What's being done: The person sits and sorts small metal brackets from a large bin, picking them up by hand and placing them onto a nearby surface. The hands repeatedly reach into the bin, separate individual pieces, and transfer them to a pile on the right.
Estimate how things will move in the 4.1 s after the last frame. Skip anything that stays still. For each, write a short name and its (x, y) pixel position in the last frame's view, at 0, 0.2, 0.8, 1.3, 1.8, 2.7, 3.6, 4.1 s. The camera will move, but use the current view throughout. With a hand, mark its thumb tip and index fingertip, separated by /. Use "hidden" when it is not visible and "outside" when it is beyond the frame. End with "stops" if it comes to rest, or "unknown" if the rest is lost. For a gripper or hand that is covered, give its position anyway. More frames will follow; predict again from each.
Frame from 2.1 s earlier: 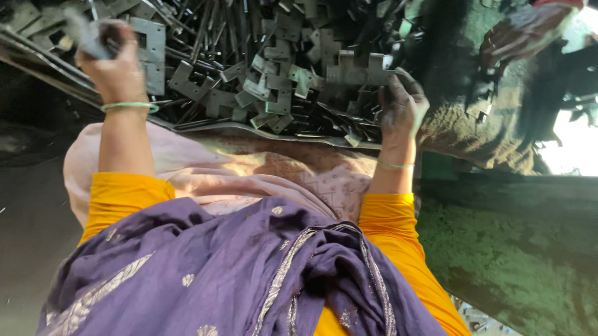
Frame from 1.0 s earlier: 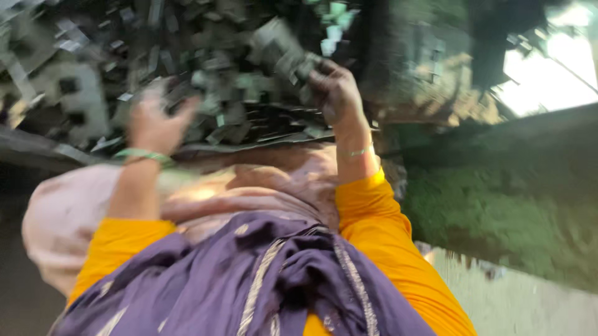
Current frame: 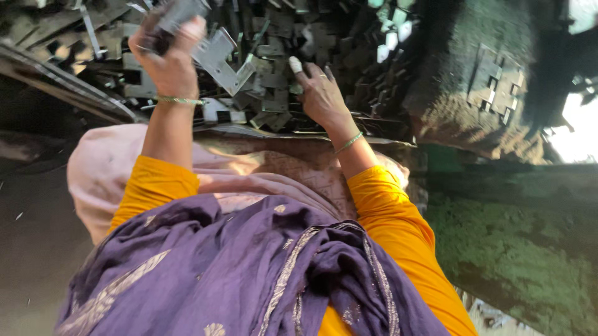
notched metal hinge leaf: (201, 45) (151, 45) (193, 62) (265, 76) (474, 50) (464, 66) stops
notched metal hinge leaf: hidden (302, 84) (338, 79) (271, 80) hidden hidden hidden hidden
notched metal hinge leaf: (224, 108) (224, 108) (224, 108) (224, 108) (228, 100) (146, 51) (160, 62) (259, 99)
notched metal hinge leaf: hidden hidden hidden hidden hidden (310, 45) (306, 45) (262, 104)
left hand: (186, 18)/(174, 3) (161, 24)/(163, 12) (202, 38)/(211, 39) (259, 72)/(276, 84) (230, 106)/(203, 83) (128, 15)/(138, 5) (156, 29)/(159, 22) (240, 61)/(276, 77)
right hand: (299, 95)/(293, 60) (307, 96)/(298, 60) (343, 78)/(345, 58) (284, 119)/(281, 93) (466, 58)/(487, 32) (305, 55)/(309, 29) (321, 34)/(330, 8) (270, 116)/(261, 99)

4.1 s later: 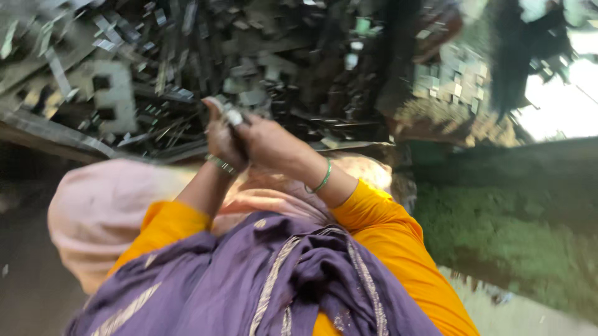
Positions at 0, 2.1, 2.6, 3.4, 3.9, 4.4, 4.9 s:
right hand: (245, 138)/(233, 125) (266, 100)/(264, 82) (249, 114)/(248, 95) (267, 63)/(266, 66) (259, 59)/(257, 64) (279, 101)/(278, 97) (283, 118)/(280, 111)

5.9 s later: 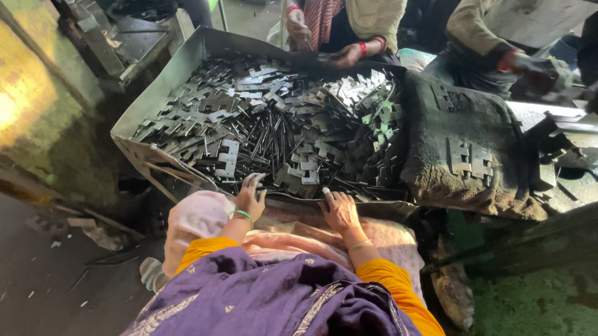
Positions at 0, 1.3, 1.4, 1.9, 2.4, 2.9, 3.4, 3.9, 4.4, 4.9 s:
notched metal hinge leaf: (227, 159) (227, 159) (227, 159) (227, 159) (227, 159) (227, 159) (227, 159) (232, 147) (216, 139) (252, 177)
left hand: (264, 191)/(265, 174) (263, 176)/(263, 165) (259, 164)/(258, 152) (255, 166)/(254, 157) (254, 166)/(253, 159) (254, 167)/(253, 159) (247, 163)/(232, 146) (237, 161)/(228, 149) (223, 152)/(223, 137) (255, 178)/(256, 177)
right hand: (320, 202)/(325, 189) (330, 176)/(337, 172) (336, 174)/(341, 170) (333, 180)/(333, 176) (329, 176)/(332, 177) (329, 177)/(334, 181) (330, 179)/(334, 180) (327, 177)/(331, 179) (329, 176)/(333, 180) (329, 170)/(331, 160)

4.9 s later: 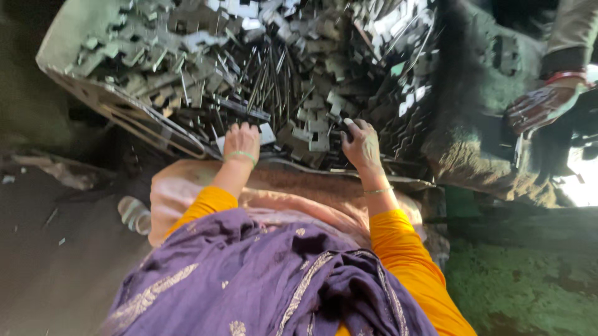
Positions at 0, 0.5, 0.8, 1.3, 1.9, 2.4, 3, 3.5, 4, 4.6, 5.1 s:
notched metal hinge leaf: (249, 138) (258, 127) (223, 129) (242, 145) (274, 153) (300, 137) (371, 129) (495, 113) (479, 114) (479, 114) hidden
notched metal hinge leaf: hidden hidden (346, 116) (360, 136) (330, 136) (308, 140) (371, 134) hidden hidden hidden hidden
notched metal hinge leaf: hidden hidden hidden hidden hidden hidden hidden (259, 106) (208, 102) (264, 123) (225, 110)
notched metal hinge leaf: hidden hidden hidden hidden hidden hidden hidden hidden hidden (341, 126) (409, 115)
left hand: (251, 136)/(252, 134) (258, 133)/(257, 124) (229, 112)/(232, 114) (249, 129)/(250, 121) (276, 143)/(284, 131) (294, 146)/(295, 127) (281, 140)/(289, 126) (234, 101)/(236, 99) (187, 73)/(201, 67) (262, 125)/(262, 117) (223, 98)/(229, 97)
right hand: (342, 132)/(345, 120) (332, 114)/(339, 88) (342, 118)/(346, 109) (376, 139)/(366, 134) (326, 150)/(336, 123) (322, 158)/(318, 141) (381, 145)/(383, 129) (484, 130)/(503, 111) (396, 105)/(414, 75) (360, 123)/(362, 104) (417, 129)/(429, 118)

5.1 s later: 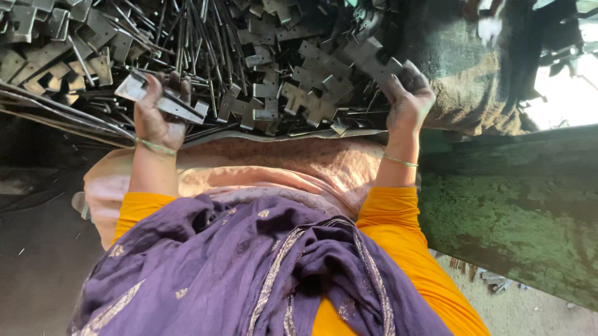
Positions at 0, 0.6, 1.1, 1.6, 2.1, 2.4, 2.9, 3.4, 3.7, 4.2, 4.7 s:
notched metal hinge leaf: (162, 98) (261, 125) (270, 104) (458, 22) (441, 51) (441, 51) (441, 51) hidden hidden hidden hidden
notched metal hinge leaf: (376, 63) (289, 85) (279, 103) hidden hidden hidden hidden hidden hidden hidden hidden
notched metal hinge leaf: hidden hidden hidden hidden (225, 103) (183, 96) (76, 67) (217, 90) (171, 77) (251, 118) (460, 58)
notched metal hinge leaf: hidden hidden hidden hidden (296, 103) (303, 105) (294, 85) (291, 110) (314, 93) (257, 122) hidden
notched metal hinge leaf: hidden hidden hidden hidden hidden (213, 122) (213, 122) (213, 122) (213, 122) (213, 122) (238, 108)
left hand: (157, 79)/(164, 77) (254, 102)/(278, 98) (251, 105)/(272, 101) (241, 116)/(213, 96) (217, 80)/(210, 79) (183, 86)/(178, 82) (159, 93)/(112, 46) (217, 98)/(209, 83) (185, 66)/(187, 59) (231, 96)/(256, 94) (238, 124)/(228, 102)
right hand: (386, 78)/(398, 63) (302, 146)/(288, 139) (291, 130)/(285, 105) (441, 51)/(453, 36) (308, 105)/(306, 88) (305, 102)/(303, 89) (296, 92)/(295, 78) (293, 112)/(291, 100) (314, 89)/(320, 76) (268, 143)/(254, 118) (443, 62)/(459, 37)

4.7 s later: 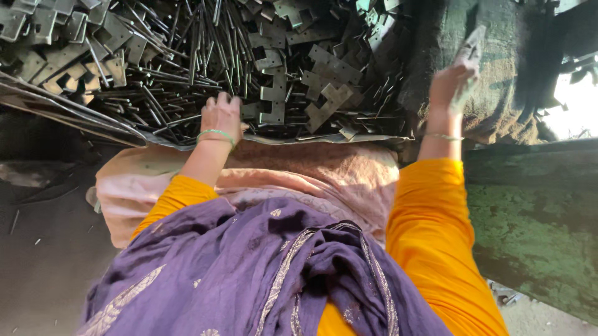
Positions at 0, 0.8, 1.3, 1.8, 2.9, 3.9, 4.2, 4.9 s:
notched metal hinge leaf: (467, 65) (450, 64) (450, 64) (450, 64) hidden hidden hidden hidden
notched metal hinge leaf: (243, 112) (198, 82) (216, 92) (288, 99) (447, 59) stops
notched metal hinge leaf: (328, 106) (313, 86) (336, 71) (295, 98) hidden hidden hidden hidden
notched metal hinge leaf: hidden hidden hidden hidden (174, 69) (184, 98) (258, 123) (486, 55)
notched metal hinge leaf: hidden hidden hidden hidden (306, 94) (336, 95) (267, 118) hidden
left hand: (243, 127)/(234, 105) (218, 77)/(205, 75) (215, 66)/(228, 66) (289, 119)/(284, 104) (178, 41)/(185, 34) (191, 77)/(192, 68) (231, 91)/(265, 92) (254, 93)/(255, 62)
right hand: (451, 68)/(467, 43) (326, 103)/(308, 97) (340, 86)/(344, 67) (308, 120)/(306, 96) (324, 97)/(312, 73) (339, 104)/(336, 84) (283, 129)/(262, 117) (472, 62)/(480, 43)

